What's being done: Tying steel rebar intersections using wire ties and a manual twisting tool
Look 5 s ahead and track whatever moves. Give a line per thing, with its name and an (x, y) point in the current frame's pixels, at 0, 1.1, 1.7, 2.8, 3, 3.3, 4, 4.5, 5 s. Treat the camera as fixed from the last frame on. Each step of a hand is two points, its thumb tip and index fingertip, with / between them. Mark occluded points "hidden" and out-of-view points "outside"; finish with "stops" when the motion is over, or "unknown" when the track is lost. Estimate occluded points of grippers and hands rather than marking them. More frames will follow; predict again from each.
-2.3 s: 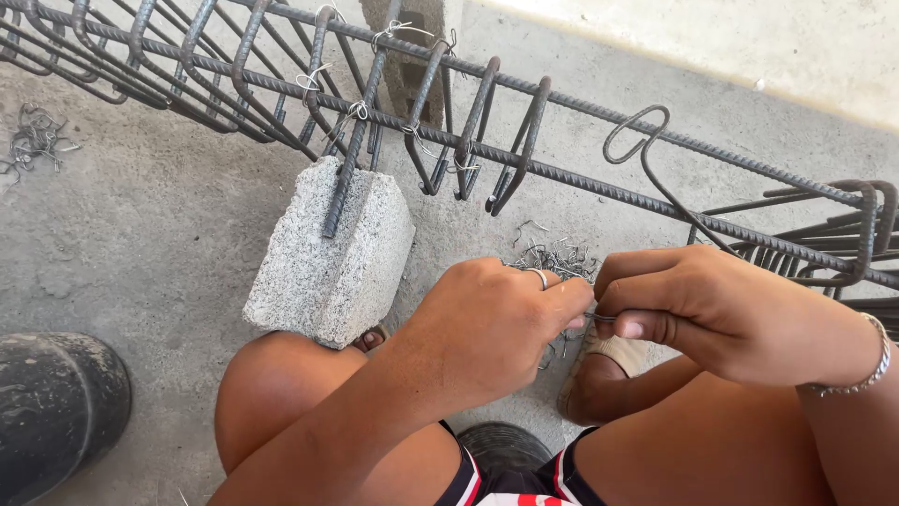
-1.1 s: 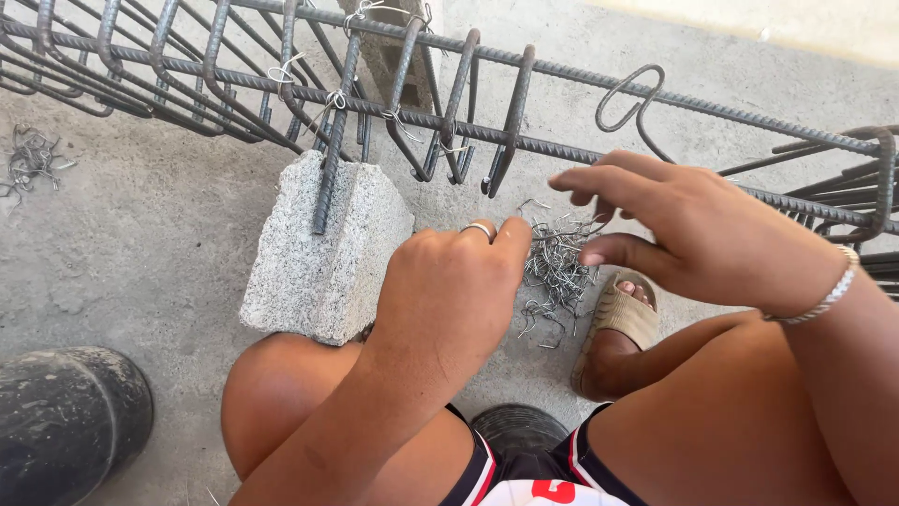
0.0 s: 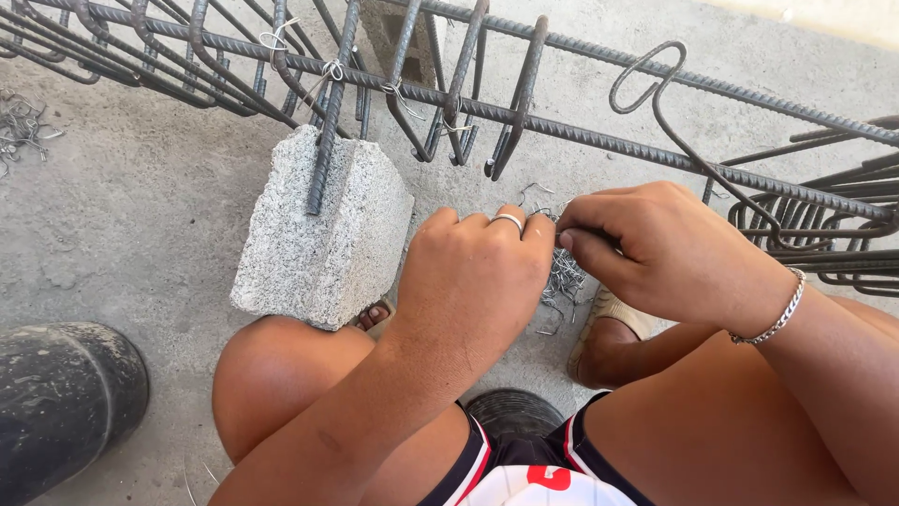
folded steel tie wire: (558, 232) (583, 245) (593, 257) (607, 200) (610, 208) (604, 205) (611, 201) (624, 209) (645, 244)
left hand: (514, 241)/(517, 248) (567, 265)/(548, 262) (566, 263)/(550, 269) (566, 212)/(555, 225) (584, 225)/(573, 239) (565, 228)/(583, 231) (604, 223)/(617, 229) (605, 237)/(610, 235) (626, 265)/(638, 268)
right hand: (578, 244)/(579, 253) (609, 261)/(605, 268) (608, 287)/(595, 267) (671, 184)/(645, 202) (656, 187)/(646, 211) (633, 195)/(641, 212) (650, 187)/(613, 184) (677, 165)/(634, 206) (711, 183)/(661, 231)

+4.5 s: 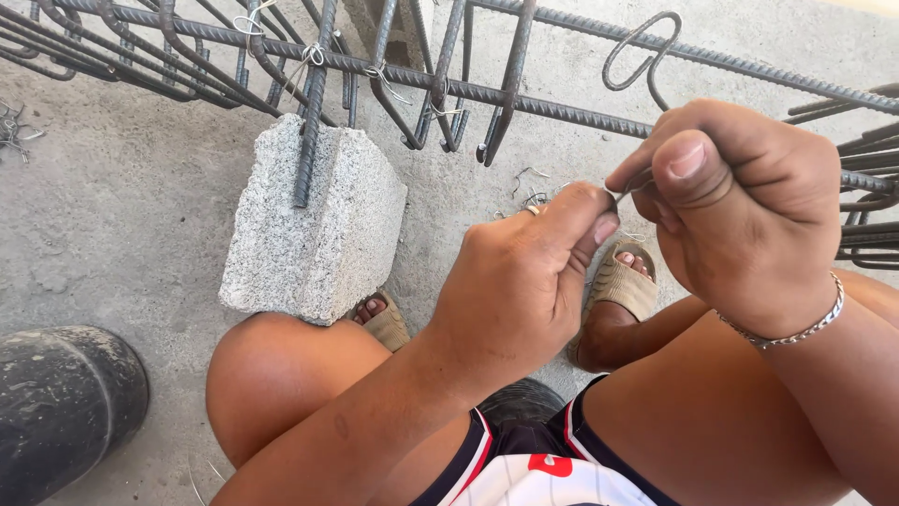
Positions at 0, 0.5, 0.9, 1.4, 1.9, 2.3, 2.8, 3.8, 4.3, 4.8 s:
folded steel tie wire: (618, 195) (641, 232) (622, 204) (644, 158) (667, 187) (672, 182) (644, 162) (660, 194) (652, 188) (598, 239)
left hand: (599, 226)/(604, 223) (621, 255)/(634, 257) (608, 237)/(615, 250) (594, 228)/(624, 237) (610, 245)/(627, 290) (608, 250)/(621, 296) (594, 230)/(624, 263) (617, 260)/(637, 297) (609, 252)/(626, 289) (578, 245)/(588, 280)
right hand: (672, 148)/(628, 192) (709, 165)/(657, 218) (713, 179)/(652, 151) (687, 115)/(667, 113) (689, 199)/(669, 176) (705, 162)/(678, 166) (623, 164)/(601, 176) (580, 198)/(517, 166) (577, 164)/(527, 126) (556, 215)/(515, 202)

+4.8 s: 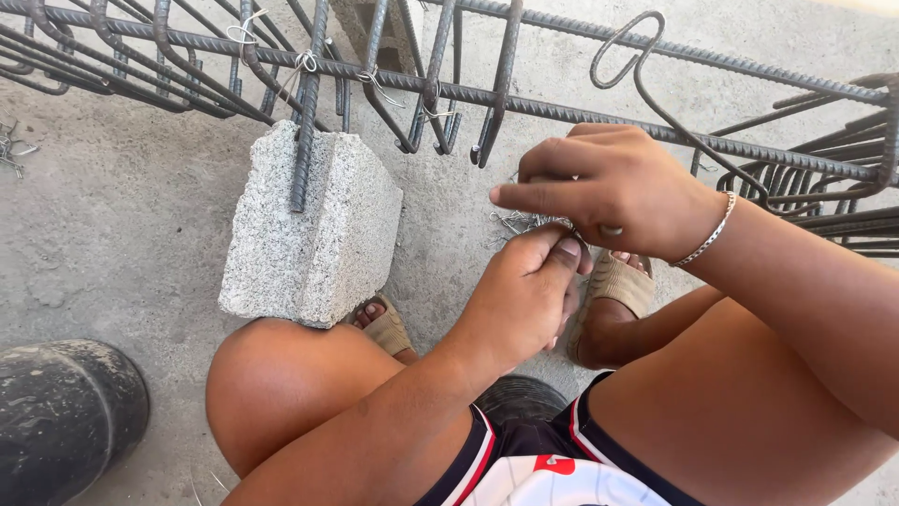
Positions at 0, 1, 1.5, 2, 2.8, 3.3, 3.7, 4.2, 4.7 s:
folded steel tie wire: (590, 235) (602, 180) (586, 219) (549, 200) (561, 212) (588, 206) (482, 127) (452, 138) (460, 131)
left hand: (571, 242)/(582, 277) (600, 223)/(599, 202) (577, 220)/(582, 226) (556, 203)/(554, 200) (546, 171)/(543, 181) (532, 197)/(536, 180) (480, 56)/(488, 90) (458, 106)/(463, 109) (474, 120)/(486, 132)
right hand: (549, 213)/(507, 202) (534, 170)/(497, 156) (537, 236)/(532, 226) (522, 231)/(522, 234) (549, 173)/(552, 100) (561, 202)/(531, 199) (599, 186)/(631, 80) (629, 49)/(629, 19) (617, 73)/(613, 39)

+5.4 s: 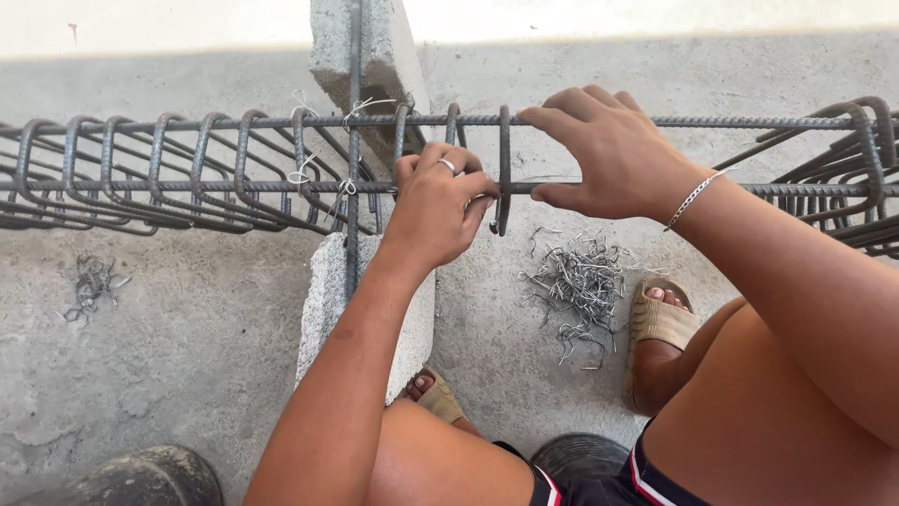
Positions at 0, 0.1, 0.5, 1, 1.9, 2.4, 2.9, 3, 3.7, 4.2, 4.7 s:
folded steel tie wire: (478, 201) (477, 207) (477, 230) (421, 190) (424, 197) (431, 199) (430, 199) (431, 199) (434, 202) (437, 203) (451, 209)
left hand: (491, 201)/(498, 198) (495, 204)/(502, 203) (472, 232)/(482, 231) (412, 190)/(421, 193) (415, 194)/(424, 195) (418, 197)/(427, 197) (418, 196)/(426, 197) (417, 197)/(426, 197) (418, 200)/(429, 199) (421, 202)/(429, 201) (445, 201)/(449, 207)
right hand: (543, 193)/(527, 111) (536, 207)/(516, 108) (526, 221)/(508, 84) (519, 223)/(508, 97) (512, 217)/(497, 89) (506, 222)/(497, 103) (504, 225)/(498, 101) (505, 227)/(497, 94) (512, 221)/(502, 102) (510, 223)/(505, 101) (591, 93)/(618, 40)

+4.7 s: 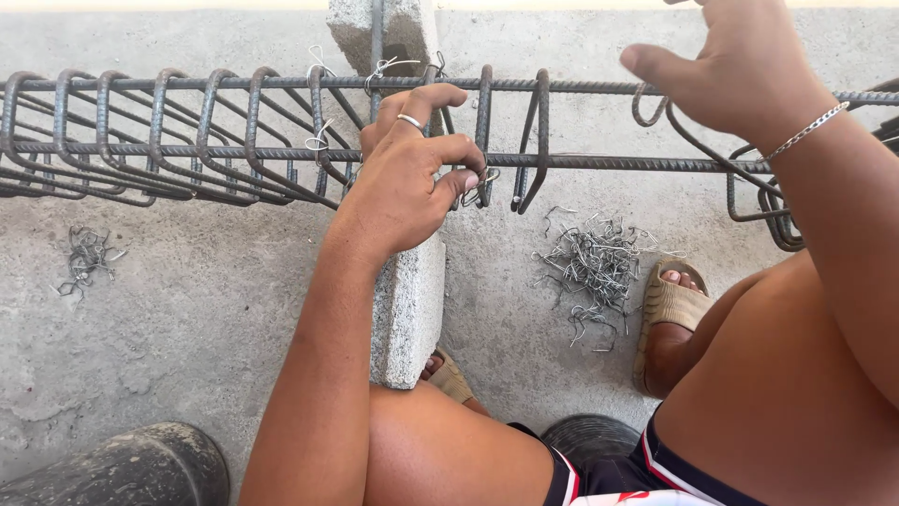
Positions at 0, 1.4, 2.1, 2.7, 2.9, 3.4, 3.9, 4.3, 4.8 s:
folded steel tie wire: (478, 186) (527, 153) (512, 158) (532, 160) (535, 174) (532, 145) (529, 150) (551, 160) (551, 161)
steel twisting hook with loop handle: (677, 128) (697, 119) (685, 124) (696, 101) (691, 101) (708, 95) outside hidden hidden
left hand: (471, 178)/(476, 184) (527, 162)/(532, 159) (523, 162)/(534, 165) (533, 169)/(541, 170) (537, 180)/(540, 169) (525, 151)/(534, 153) (525, 172)/(531, 169) (534, 178)/(539, 177) (539, 184)/(542, 183)
right hand: (630, 58)/outside (615, 116)/(614, 87) (638, 147)/(656, 110) (652, 108)/(656, 82) (644, 110)/(652, 86) (644, 93)/(654, 76) outside outside outside

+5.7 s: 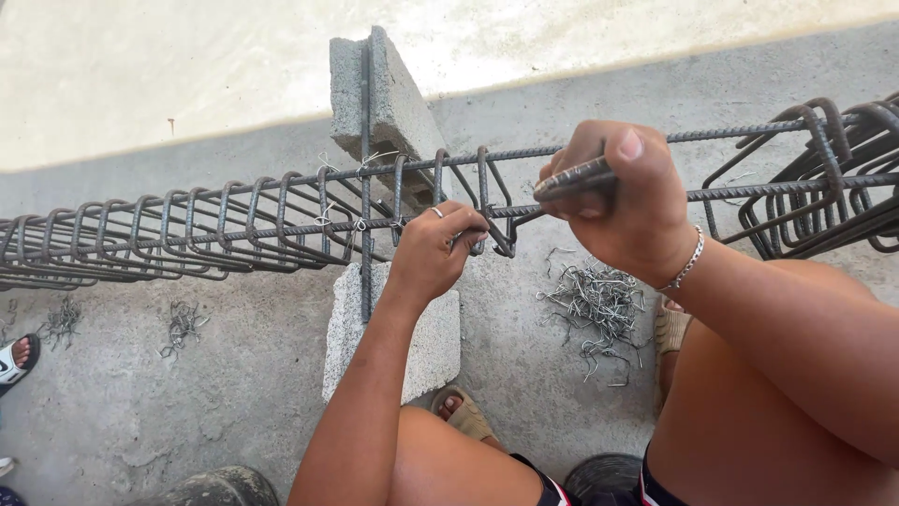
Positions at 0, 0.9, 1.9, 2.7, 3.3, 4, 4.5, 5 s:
folded steel tie wire: (485, 228) (503, 224) (467, 220) (478, 228) (485, 239) (476, 240) (470, 241) (495, 231)
steel twisting hook with loop handle: (576, 194) (591, 148) (529, 285) (554, 302) (539, 339) (486, 311) (455, 294) (427, 404)
left hand: (480, 232)/(484, 229) (481, 239)/(485, 237) (475, 240)/(481, 240) (480, 244)/(482, 242) (470, 237)/(480, 230) (524, 238)/(524, 248) (514, 240)/(513, 254) (435, 278)/(447, 266)
right hand: (614, 143)/(588, 197) (641, 69)/(627, 124) (564, 333)/(540, 328) (581, 364)/(557, 354) (551, 444)/(568, 427) (436, 439)/(457, 428) (444, 432)/(449, 423) (422, 425)/(423, 412)

